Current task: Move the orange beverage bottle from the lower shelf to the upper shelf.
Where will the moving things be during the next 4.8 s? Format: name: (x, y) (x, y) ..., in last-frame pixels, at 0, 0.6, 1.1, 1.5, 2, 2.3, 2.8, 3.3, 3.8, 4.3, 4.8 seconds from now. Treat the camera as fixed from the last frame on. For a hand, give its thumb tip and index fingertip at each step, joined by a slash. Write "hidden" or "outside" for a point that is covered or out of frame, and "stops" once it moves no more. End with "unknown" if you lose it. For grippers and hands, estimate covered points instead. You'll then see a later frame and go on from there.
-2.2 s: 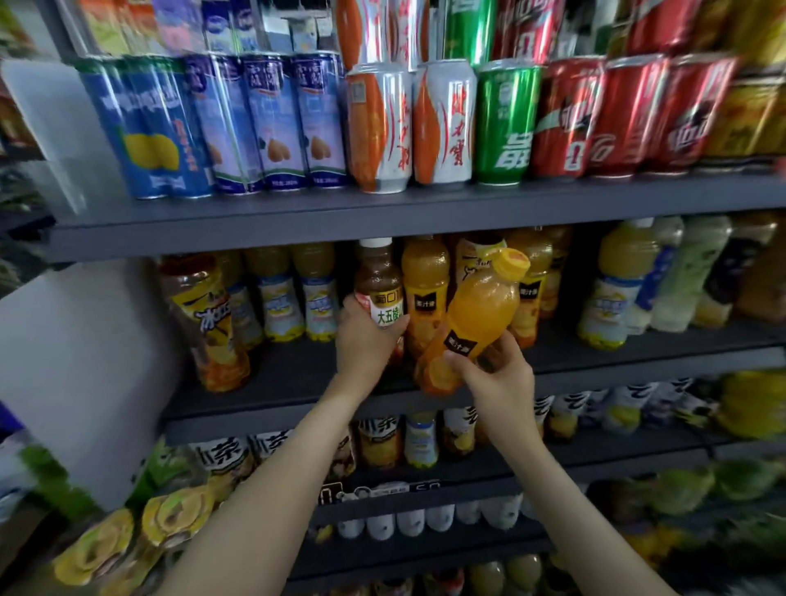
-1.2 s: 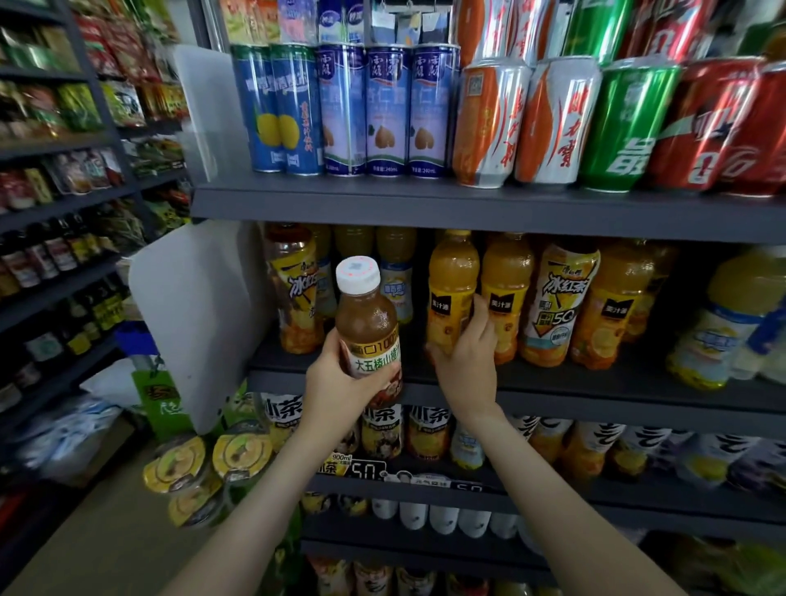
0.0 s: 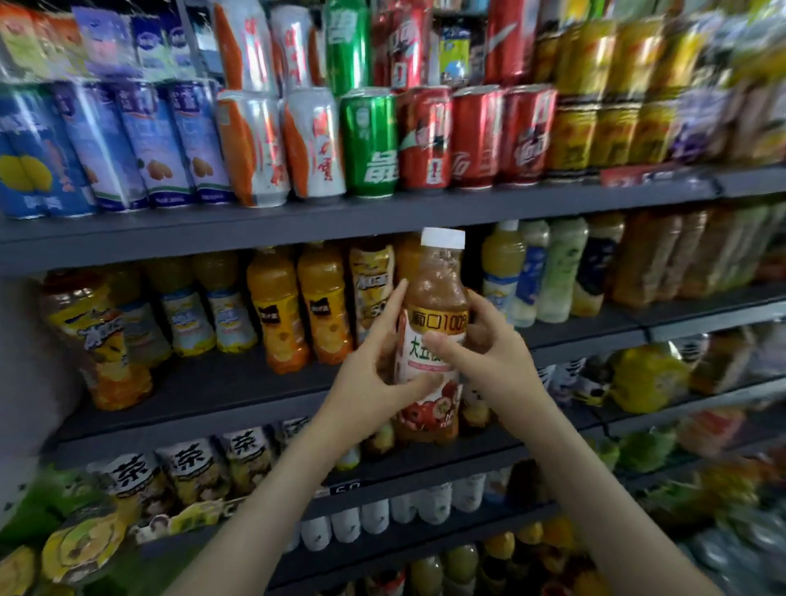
brown hawthorn juice bottle with white cap: (432, 338) outside outside outside outside outside (723, 94) (683, 97) (737, 84) stops
purple grape juice bottle with white cap: hidden (688, 95) (688, 95) (700, 86) (679, 97) (722, 89) (734, 61) (696, 86) (748, 81) (735, 98) (747, 92)
left hand: (449, 369)/(407, 275) outside (774, 149)/(771, 112) (715, 120)/(711, 44) (703, 131)/(668, 96) (753, 128)/(721, 83) (778, 106)/(746, 63) (743, 126)/(703, 93) outside/(756, 88) (764, 129)/(736, 110) (762, 141)/(741, 79)
right hand: (423, 337)/(441, 289) outside outside outside outside outside (708, 93)/(715, 66) (656, 138)/(666, 111) (733, 114)/(724, 96) outside outside

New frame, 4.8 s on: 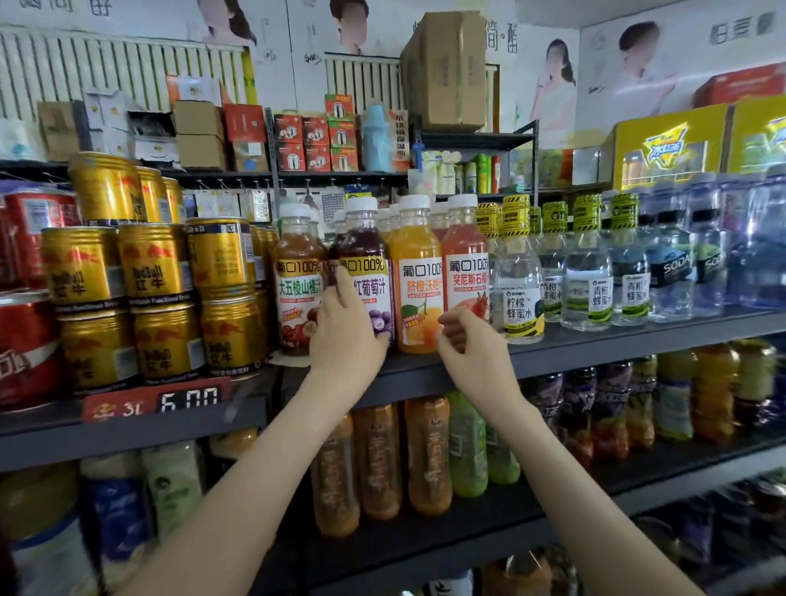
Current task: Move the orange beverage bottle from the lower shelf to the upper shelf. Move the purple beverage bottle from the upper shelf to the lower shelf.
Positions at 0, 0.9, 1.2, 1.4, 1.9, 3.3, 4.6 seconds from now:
left hand: (390, 331)/(338, 267) outside outside outside outside outside outside
right hand: (437, 328)/(437, 315) outside outside outside outside outside outside

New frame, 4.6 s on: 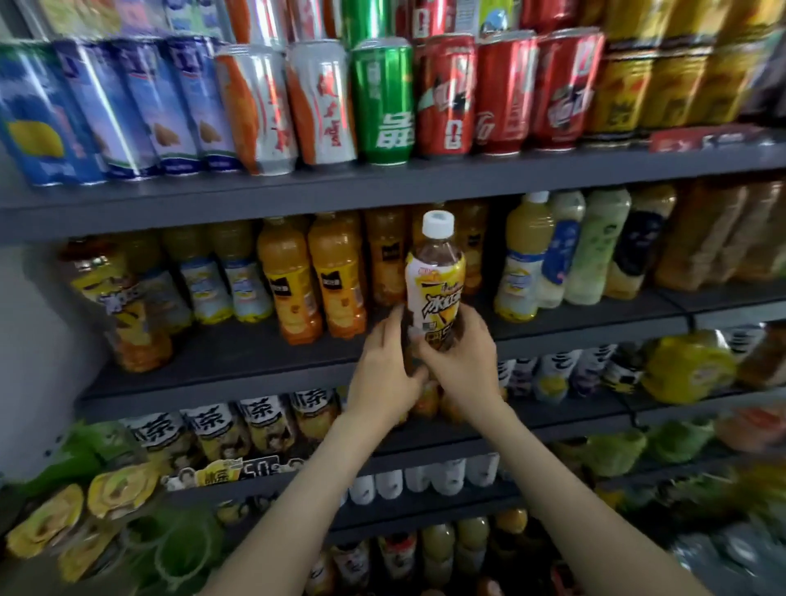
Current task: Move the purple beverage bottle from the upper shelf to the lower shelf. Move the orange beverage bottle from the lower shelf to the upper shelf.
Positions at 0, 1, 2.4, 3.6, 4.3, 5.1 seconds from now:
iced tea bottle with white cap and yellow-white label: (435, 289) outside outside outside outside hidden
left hand: (428, 361)/(399, 302) outside outside outside outside outside
right hand: (413, 332)/(445, 302) outside outside outside outside outside

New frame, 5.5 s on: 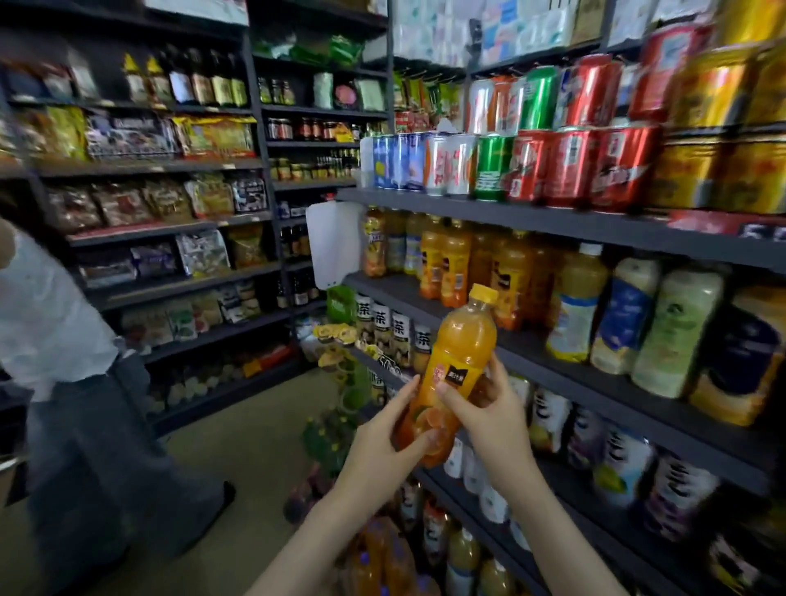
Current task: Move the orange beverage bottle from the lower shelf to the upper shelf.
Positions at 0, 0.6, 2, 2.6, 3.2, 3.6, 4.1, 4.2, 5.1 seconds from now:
orange juice bottle with yellow cap: (450, 375) (423, 266) (478, 272) (478, 272) (478, 272) (478, 272) hidden hidden hidden
iced tea bottle with yellow cap and yellow label: (375, 242) (375, 242) (370, 235) (365, 251) (436, 301) (577, 395) outside outside hidden
left hand: (438, 426)/(420, 368) (393, 279)/(397, 257) (379, 259)/(363, 234) (364, 277)/(356, 239) (426, 331)/(429, 278) (556, 441)/(558, 348) outside outside outside
right hand: (432, 382)/(462, 341) (409, 275)/(439, 251) (402, 277)/(421, 261) (360, 260)/(388, 238) (431, 304)/(476, 285) (566, 400)/(646, 373) outside outside unknown

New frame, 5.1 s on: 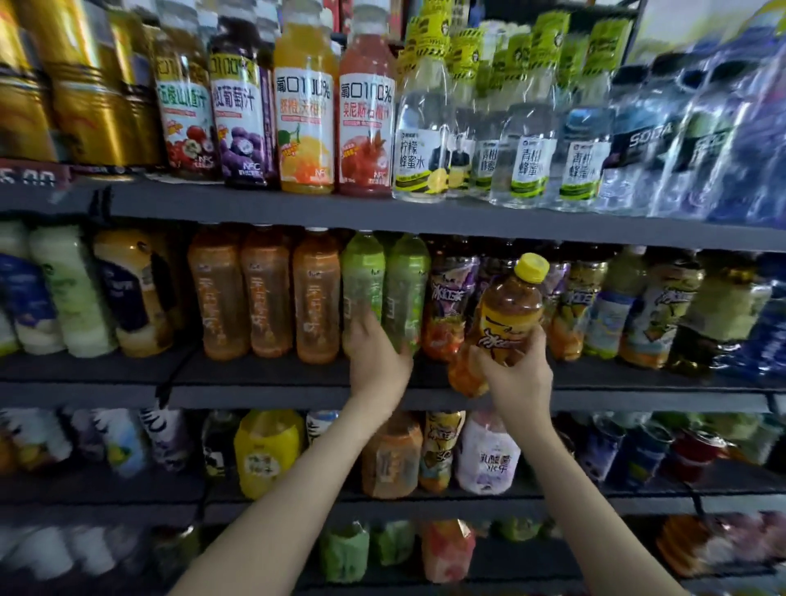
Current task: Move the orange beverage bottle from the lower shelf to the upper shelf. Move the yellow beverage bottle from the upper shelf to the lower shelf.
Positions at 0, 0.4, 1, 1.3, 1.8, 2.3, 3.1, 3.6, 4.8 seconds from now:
iced tea bottle with yellow cap and yellow label: (501, 326) (495, 318) (555, 325) (622, 336) (724, 338) (726, 326) (714, 325) (617, 300) hidden
pale yellow drink bottle with blue label: (614, 305) (614, 305) (614, 305) (614, 305) (614, 305) (635, 298) (623, 329) (607, 342) (214, 510)
left hand: (403, 341)/(363, 296) (437, 346)/(404, 302) (450, 360)/(435, 315) (518, 363)/(509, 320) (616, 353)/(592, 318) (647, 338)/(618, 296) (650, 365)/(614, 328) (629, 381)/(584, 317) (178, 588)/(161, 523)
right hand: (474, 344)/(513, 315) (475, 341)/(504, 314) (525, 341)/(551, 326) (593, 351)/(620, 338) (695, 355)/(716, 338) (709, 349)/(725, 328) (691, 349)/(706, 326) (607, 318)/(628, 304) (185, 511)/(254, 377)

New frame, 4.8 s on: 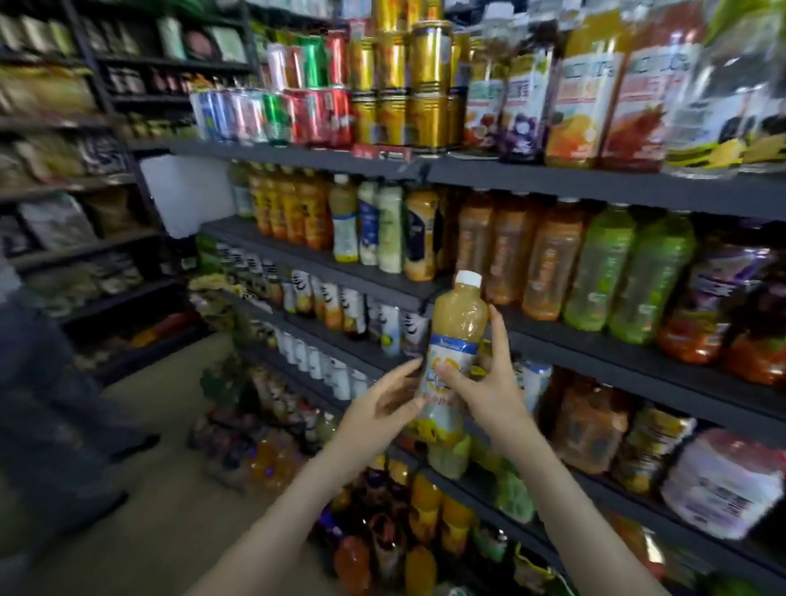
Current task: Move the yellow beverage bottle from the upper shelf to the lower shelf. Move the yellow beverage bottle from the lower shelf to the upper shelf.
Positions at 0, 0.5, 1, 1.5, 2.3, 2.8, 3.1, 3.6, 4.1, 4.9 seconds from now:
pale yellow drink bottle with blue label: (451, 369) (274, 276) (211, 218) (222, 197) stops
pale yellow drink bottle with blue label: (344, 219) (344, 219) (344, 219) (344, 219) (344, 219) (345, 218) (330, 216) (261, 217) (236, 199) (233, 193)
left hand: (426, 398)/(424, 361) (280, 305)/(275, 275) (219, 241)/(211, 225) (222, 212)/(218, 199) (265, 233)/(269, 221) (348, 239)/(350, 221) (337, 240)/(336, 219) (256, 231)/(256, 202) (223, 210)/(215, 195) (229, 212)/(217, 194)
right hand: (437, 361)/(491, 300) (260, 285)/(304, 238) (218, 227)/(233, 208) (231, 214)/(245, 202) (274, 227)/(279, 223) (350, 243)/(366, 236) (325, 237)/(348, 225) (258, 235)/(265, 224) (231, 211)/(244, 205) (235, 212)/(254, 199)

